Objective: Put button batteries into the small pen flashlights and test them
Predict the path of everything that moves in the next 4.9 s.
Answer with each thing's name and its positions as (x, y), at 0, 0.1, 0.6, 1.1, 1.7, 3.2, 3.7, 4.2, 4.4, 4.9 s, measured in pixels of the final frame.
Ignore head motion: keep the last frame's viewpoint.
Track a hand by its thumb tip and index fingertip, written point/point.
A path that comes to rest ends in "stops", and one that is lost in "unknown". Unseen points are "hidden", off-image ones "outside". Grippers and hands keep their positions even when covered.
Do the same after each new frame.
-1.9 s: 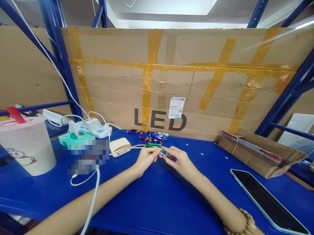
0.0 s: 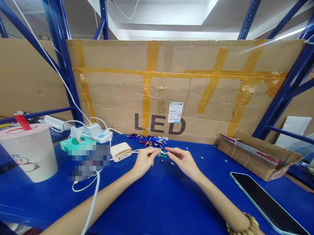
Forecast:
left hand: (160, 150)/(162, 152) (161, 152)/(164, 153) (165, 153)/(166, 153) (164, 153)/(167, 157) (163, 154)/(164, 150) (165, 154)/(165, 155) (165, 153)/(164, 154) (164, 155)/(165, 155) (164, 154)/(165, 154) (166, 155)/(167, 152)
right hand: (167, 154)/(164, 149) (167, 154)/(164, 150) (164, 157)/(162, 152) (168, 160)/(160, 159) (167, 158)/(162, 151) (167, 159)/(161, 152) (166, 159)/(161, 154) (166, 161)/(159, 154) (166, 160)/(160, 153) (167, 157)/(161, 150)

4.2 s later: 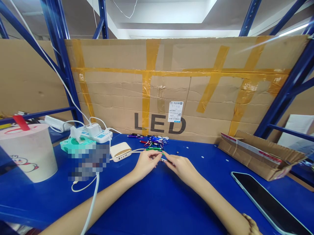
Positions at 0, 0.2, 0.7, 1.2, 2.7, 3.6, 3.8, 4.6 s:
green flashlight barrel: hidden hidden (162, 155) (162, 154) (151, 154) (156, 154) (156, 155) (158, 157)
green pen tip section: hidden hidden hidden (165, 155) (175, 157) hidden hidden hidden
small silver end cap: hidden hidden hidden (164, 157) (167, 174) stops
silver button battery: hidden hidden hidden hidden (162, 161) (163, 163) (165, 158) (164, 170)
left hand: (164, 155)/(165, 155) (164, 154)/(165, 153) (166, 155)/(167, 152) (168, 160)/(168, 157) (156, 154)/(155, 152) (162, 155)/(162, 152) (161, 156)/(162, 153) (162, 160)/(165, 156)
right hand: (165, 161)/(159, 154) (166, 160)/(159, 153) (167, 157)/(161, 150) (166, 158)/(160, 150) (179, 156)/(175, 153) (164, 163)/(164, 164) (165, 158)/(165, 159) (164, 155)/(162, 155)

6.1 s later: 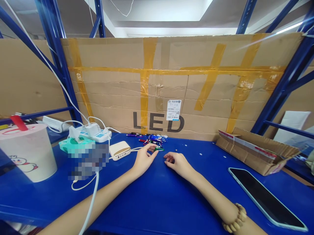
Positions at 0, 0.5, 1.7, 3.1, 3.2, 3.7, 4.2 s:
green flashlight barrel: (152, 151) (151, 152) (157, 153) (154, 151) (154, 152) (157, 157) (152, 151)
left hand: (158, 151)/(158, 147) (158, 151)/(158, 147) (160, 156)/(163, 152) (156, 151)/(159, 151) (157, 152)/(159, 152) (161, 158)/(164, 158) (158, 151)/(156, 149)
right hand: (166, 162)/(163, 159) (165, 163)/(162, 161) (165, 153)/(161, 152) (175, 143)/(177, 137) (185, 138)/(187, 132) (177, 145)/(175, 145) (164, 159)/(163, 158)

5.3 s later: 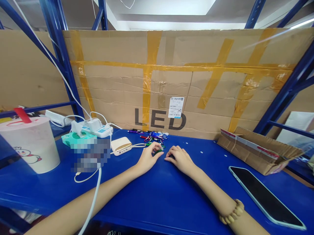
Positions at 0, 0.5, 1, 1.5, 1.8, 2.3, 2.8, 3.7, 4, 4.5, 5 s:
left hand: (163, 152)/(162, 149) (163, 152)/(162, 149) (163, 154)/(163, 151) (163, 154)/(163, 151) (162, 155)/(163, 153) (159, 150)/(160, 147) (165, 154)/(167, 152) (164, 154)/(165, 152) (163, 153)/(166, 149) (163, 153)/(165, 149) (163, 154)/(168, 151)
right hand: (165, 157)/(168, 159) (166, 155)/(168, 157) (165, 149)/(165, 152) (163, 151)/(162, 151) (162, 153)/(161, 149) (179, 142)/(177, 141) (175, 151)/(175, 153) (176, 152)/(173, 149) (176, 153)/(173, 151) (166, 148)/(165, 141) (165, 151)/(165, 146)

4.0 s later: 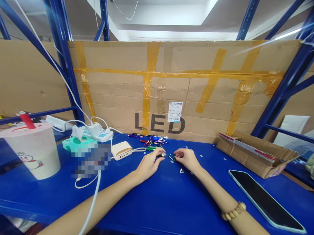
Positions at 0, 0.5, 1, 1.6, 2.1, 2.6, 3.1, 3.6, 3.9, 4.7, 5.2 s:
small silver end cap: (182, 170) (182, 170) (182, 170) hidden hidden hidden hidden (167, 147) (167, 149) (166, 155) (168, 157)
left hand: (163, 157)/(166, 153) (163, 157)/(165, 153) (163, 158)/(168, 155) (162, 156)/(165, 152) (164, 158)/(170, 154) (165, 159)/(169, 155) (160, 153)/(164, 148) (164, 155)/(167, 152) (165, 156)/(168, 154) (168, 159)/(172, 158) (169, 160)/(170, 162)
right hand: (176, 157)/(173, 155) (166, 152)/(165, 145) (165, 155)/(165, 150) (178, 173)/(180, 171) (178, 151)/(176, 148) (181, 141)/(177, 141) (175, 147)/(170, 144) (171, 149)/(166, 148) (169, 152)/(167, 147) (166, 154)/(164, 152) (170, 157)/(168, 158)

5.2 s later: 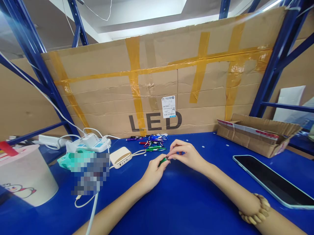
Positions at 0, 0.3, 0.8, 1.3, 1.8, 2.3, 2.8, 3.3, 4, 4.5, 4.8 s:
green flashlight barrel: (163, 161) (163, 162) (163, 158) (160, 157) (163, 162) (162, 163) (163, 158) (156, 155) (155, 154) (153, 154) (152, 155)
green pen tip section: (174, 155) (174, 155) (174, 155) (174, 155) (174, 155) (174, 155) (174, 155) (174, 155) (170, 157) (168, 152) (165, 156)
small silver end cap: (167, 157) (167, 159) (166, 154) (163, 152) (166, 158) (165, 158) (165, 154) hidden hidden hidden hidden
left hand: (169, 160)/(171, 161) (167, 162)/(171, 162) (167, 158)/(171, 155) (167, 155)/(168, 156) (170, 160)/(172, 162) (169, 161)/(173, 161) (167, 158)/(171, 157) (161, 152)/(163, 156) (159, 151)/(161, 160) (159, 149)/(159, 157) (160, 151)/(156, 155)
right hand: (169, 156)/(167, 158) (168, 157)/(169, 160) (166, 154)/(167, 156) (170, 146)/(168, 148) (167, 155)/(166, 156) (166, 156)/(166, 158) (165, 153)/(164, 157) (172, 150)/(172, 150) (176, 160)/(172, 158) (171, 152)/(167, 153) (167, 156)/(164, 157)

